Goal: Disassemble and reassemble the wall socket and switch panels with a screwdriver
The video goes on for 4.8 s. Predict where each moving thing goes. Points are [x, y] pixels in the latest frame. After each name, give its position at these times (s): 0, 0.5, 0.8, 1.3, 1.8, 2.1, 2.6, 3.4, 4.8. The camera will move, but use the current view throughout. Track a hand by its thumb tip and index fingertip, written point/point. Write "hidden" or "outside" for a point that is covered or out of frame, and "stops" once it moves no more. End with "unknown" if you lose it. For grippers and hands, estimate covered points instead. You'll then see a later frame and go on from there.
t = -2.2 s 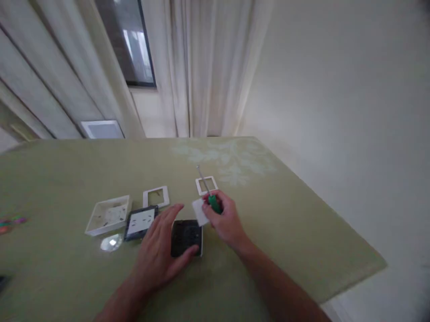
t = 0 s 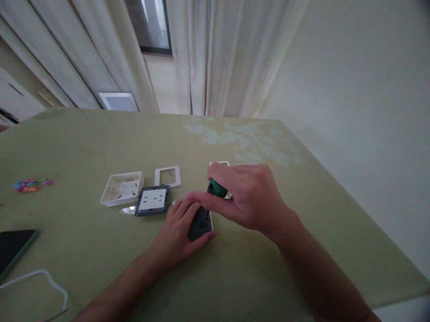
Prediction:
green-handled screwdriver: [215, 191] [213, 197] [212, 197] [220, 192] [218, 201] [216, 199] [224, 193] [214, 207] [217, 199]
white square mounting box: [212, 223] [212, 223] [212, 223] [211, 223] [211, 229] [211, 226] [212, 224] [211, 226] [211, 237]
left hand: [209, 229]/[206, 206] [209, 229]/[208, 203] [210, 231]/[209, 204] [209, 230]/[208, 202] [209, 230]/[209, 204] [210, 231]/[209, 204] [210, 232]/[209, 204] [209, 232]/[211, 206] [209, 215]/[210, 219]
right hand: [193, 190]/[213, 191] [203, 205]/[202, 201] [205, 203]/[200, 201] [205, 186]/[215, 187] [203, 198]/[206, 192] [205, 197]/[205, 190] [216, 180]/[227, 183] [208, 210]/[205, 204] [202, 200]/[211, 198]

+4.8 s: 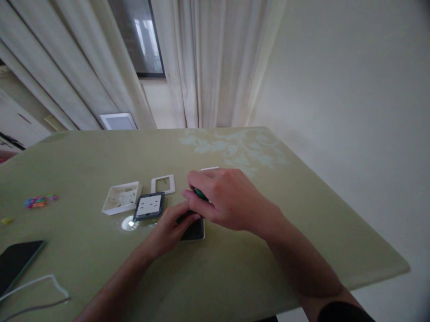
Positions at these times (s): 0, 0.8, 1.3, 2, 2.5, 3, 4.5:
green-handled screwdriver: [198, 194] [198, 200] [193, 198] [190, 197] [190, 192] [193, 200] [191, 194]
white square mounting box: [202, 233] [203, 236] [203, 236] [204, 237] [203, 238] hidden [213, 234]
right hand: [185, 195]/[195, 195] [182, 201]/[195, 194] [181, 201]/[192, 195] [185, 203]/[183, 197] [181, 200]/[194, 188] [179, 208]/[191, 196] [176, 198]/[184, 194]

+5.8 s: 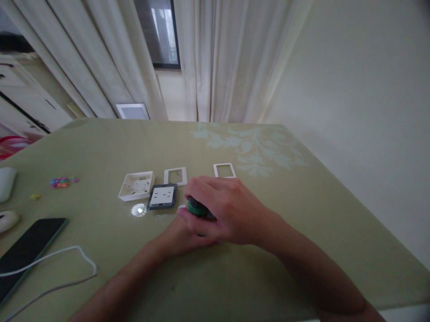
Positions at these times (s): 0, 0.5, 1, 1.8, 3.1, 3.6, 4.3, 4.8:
green-handled screwdriver: [196, 208] [199, 200] [200, 197] [201, 205] [196, 218] [205, 194] [198, 200] [199, 203]
right hand: [181, 213]/[189, 206] [183, 207]/[192, 200] [185, 205]/[193, 194] [188, 212]/[189, 206] [187, 222]/[182, 208] [189, 205]/[193, 195] [191, 203]/[185, 192] [185, 209]/[181, 196]

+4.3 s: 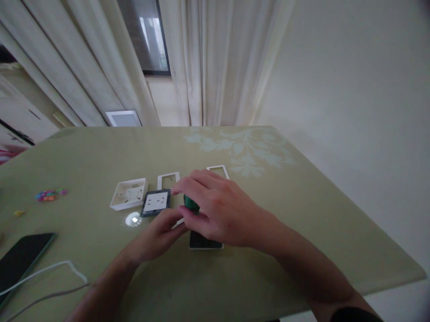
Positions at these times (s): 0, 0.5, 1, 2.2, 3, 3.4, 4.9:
green-handled screwdriver: [190, 203] [191, 205] [189, 203] [180, 203] [246, 179] [233, 184] [223, 193]
dark switch module: [205, 240] [205, 240] [205, 240] [203, 241] [205, 231] [202, 227] [212, 214]
white square mounting box: [206, 248] [206, 248] [206, 248] [204, 247] [218, 232] [217, 230] hidden
left hand: [194, 228]/[195, 221] [193, 220]/[190, 228] [198, 221]/[193, 224] [202, 225]/[197, 215] [208, 250]/[209, 216] [206, 242]/[205, 211] unknown
right hand: [183, 206]/[177, 196] [177, 213]/[173, 200] [176, 213]/[173, 199] [173, 218]/[172, 196] [246, 177]/[247, 176] [244, 181]/[231, 178] [200, 237]/[207, 195]

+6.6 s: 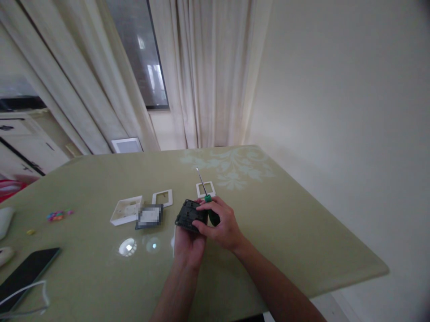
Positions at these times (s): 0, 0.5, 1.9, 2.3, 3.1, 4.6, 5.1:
green-handled screwdriver: [209, 201] [230, 187] [229, 185] [245, 186] [238, 189] [179, 227] [186, 221]
dark switch module: [191, 216] [216, 190] [216, 190] [231, 190] [225, 187] [221, 184] [221, 184]
white square mounting box: hidden [193, 242] [193, 242] [194, 240] [228, 213] [228, 198] [228, 198]
left hand: [191, 208]/[192, 195] [191, 191]/[193, 199] [212, 188]/[209, 186] [189, 256]/[195, 222] [224, 227]/[228, 202] [192, 243]/[196, 232] [184, 228]/[185, 229]
right hand: [192, 226]/[194, 211] [220, 191]/[221, 186] [219, 189]/[220, 185] [232, 189]/[236, 186] [232, 187]/[234, 187] [175, 263]/[169, 227] [181, 254]/[175, 219]

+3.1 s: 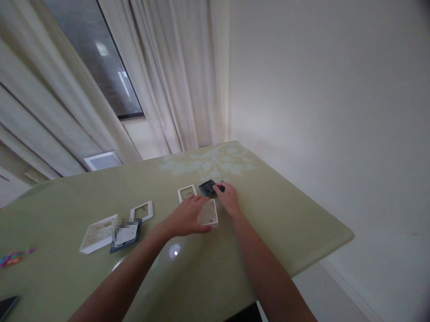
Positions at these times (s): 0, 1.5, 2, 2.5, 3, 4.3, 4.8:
green-handled screwdriver: [221, 187] [159, 239] [168, 230] [168, 226] [161, 222] [140, 247] [130, 250]
white square mounting box: [208, 214] [209, 198] stops
left hand: [209, 228]/[211, 203] [176, 252]/[179, 240] [168, 238]/[169, 239] [168, 237]/[170, 230] [157, 228]/[159, 220] [97, 228]/[124, 209] [89, 228]/[123, 207]
right hand: [216, 187]/[217, 186] [158, 278]/[147, 241] [165, 267]/[153, 232] [166, 259]/[157, 223] [184, 208]/[186, 211] [156, 249]/[175, 257] [157, 244]/[172, 259]

